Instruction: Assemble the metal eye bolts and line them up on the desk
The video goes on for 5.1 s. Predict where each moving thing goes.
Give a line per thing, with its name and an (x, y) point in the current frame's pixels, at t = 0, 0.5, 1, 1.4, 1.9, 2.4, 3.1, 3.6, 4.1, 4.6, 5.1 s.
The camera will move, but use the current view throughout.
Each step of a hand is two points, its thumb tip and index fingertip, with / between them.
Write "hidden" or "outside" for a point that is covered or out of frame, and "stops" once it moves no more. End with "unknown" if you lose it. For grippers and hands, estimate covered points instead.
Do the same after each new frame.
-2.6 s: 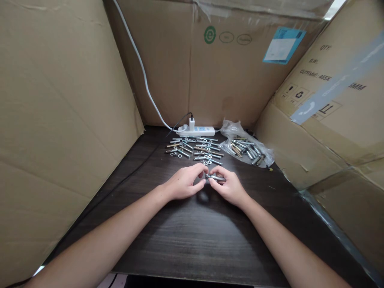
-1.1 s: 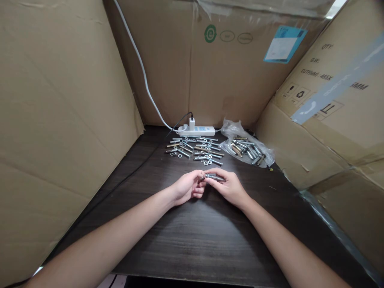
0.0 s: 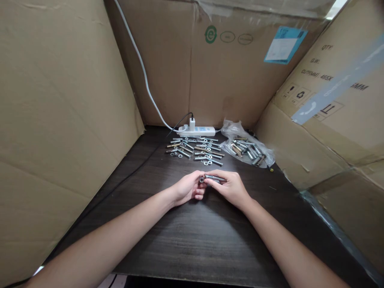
silver threaded bolt: (214, 178) (214, 178) (214, 180) (215, 182) (219, 176) (217, 171) (214, 169) (212, 167) hidden hidden hidden
silver metal sleeve: (215, 178) (215, 178) (212, 179) (211, 180) (205, 168) (197, 165) (199, 166) (200, 164) hidden hidden hidden
silver hex nut: (200, 180) (201, 181) hidden hidden hidden hidden hidden hidden hidden (206, 174) (207, 172)
left hand: (206, 173)/(206, 180) (208, 177)/(205, 180) (211, 177)/(204, 182) (210, 178)/(208, 182) (204, 169)/(202, 174) (194, 166)/(194, 166) (194, 168)/(194, 167) (198, 167)/(197, 165) (200, 173)/(206, 169) (204, 178)/(215, 170) (205, 174)/(208, 172)
right hand: (207, 181)/(203, 176) (208, 181)/(206, 176) (206, 184)/(207, 182) (209, 186)/(208, 178) (213, 180)/(214, 176) (218, 173)/(216, 170) (218, 172)/(210, 170) (218, 172)/(209, 169) (213, 174)/(207, 171) (209, 179)/(206, 176) (210, 177)/(210, 175)

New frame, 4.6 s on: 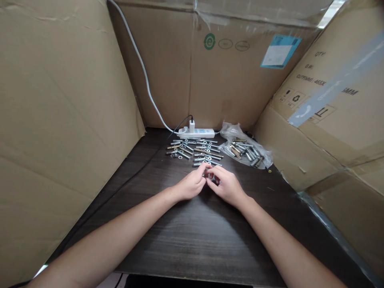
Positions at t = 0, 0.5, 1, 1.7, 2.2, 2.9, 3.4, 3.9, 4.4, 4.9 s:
brass-coloured sleeved bolt: hidden hidden hidden hidden hidden hidden (240, 156) (246, 153) (208, 169) (208, 174)
brass-coloured hex nut: hidden hidden hidden hidden hidden hidden hidden hidden (202, 166) (207, 174)
left hand: (203, 179)/(214, 171) (205, 175)/(207, 173) (204, 171)/(203, 174) (204, 175)/(202, 173) (199, 172)/(204, 168) (202, 176)/(207, 178) (202, 177)/(207, 179) (203, 174)/(207, 171) (197, 167)/(201, 167) (206, 177)/(209, 174)
right hand: (209, 179)/(206, 177) (210, 178)/(209, 176) (213, 175)/(213, 173) (210, 175)/(210, 175) (211, 172)/(207, 168) (246, 162)/(246, 158) (238, 157)/(240, 159) (246, 152)/(248, 152) (214, 172)/(215, 172) (209, 178)/(206, 180)

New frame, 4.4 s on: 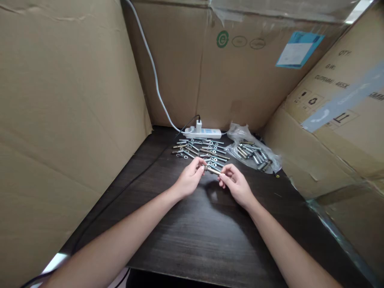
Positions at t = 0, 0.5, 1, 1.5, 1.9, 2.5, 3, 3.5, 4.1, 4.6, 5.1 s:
brass-coloured sleeved bolt: (214, 171) (214, 177) (219, 183) stops
brass-coloured hex nut: (208, 168) (212, 176) (212, 179) stops
left hand: (203, 168)/(206, 168) (212, 180)/(215, 177) (211, 179)/(207, 187) (211, 179)/(212, 181) (211, 177)/(210, 184) (210, 176)/(206, 187) (211, 178)/(209, 183) (209, 176)/(210, 178) (208, 178)/(211, 179) (211, 179)/(208, 185) (211, 178)/(212, 183)
right hand: (220, 174)/(221, 174) (215, 180)/(212, 182) (212, 184)/(212, 185) (213, 184)/(213, 180) (213, 184)/(213, 179) (211, 187)/(210, 181) (211, 186)/(211, 181) (212, 185)/(212, 180) stops

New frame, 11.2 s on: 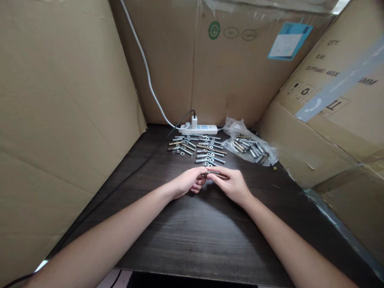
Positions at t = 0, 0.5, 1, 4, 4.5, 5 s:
brass-coloured sleeved bolt: (218, 175) (218, 176) (219, 175) hidden hidden (255, 134)
left hand: (208, 170)/(206, 177) (208, 171)/(204, 178) (207, 171)/(206, 178) (207, 174)/(199, 177) (206, 169)/(199, 176) (202, 165)/(199, 172)

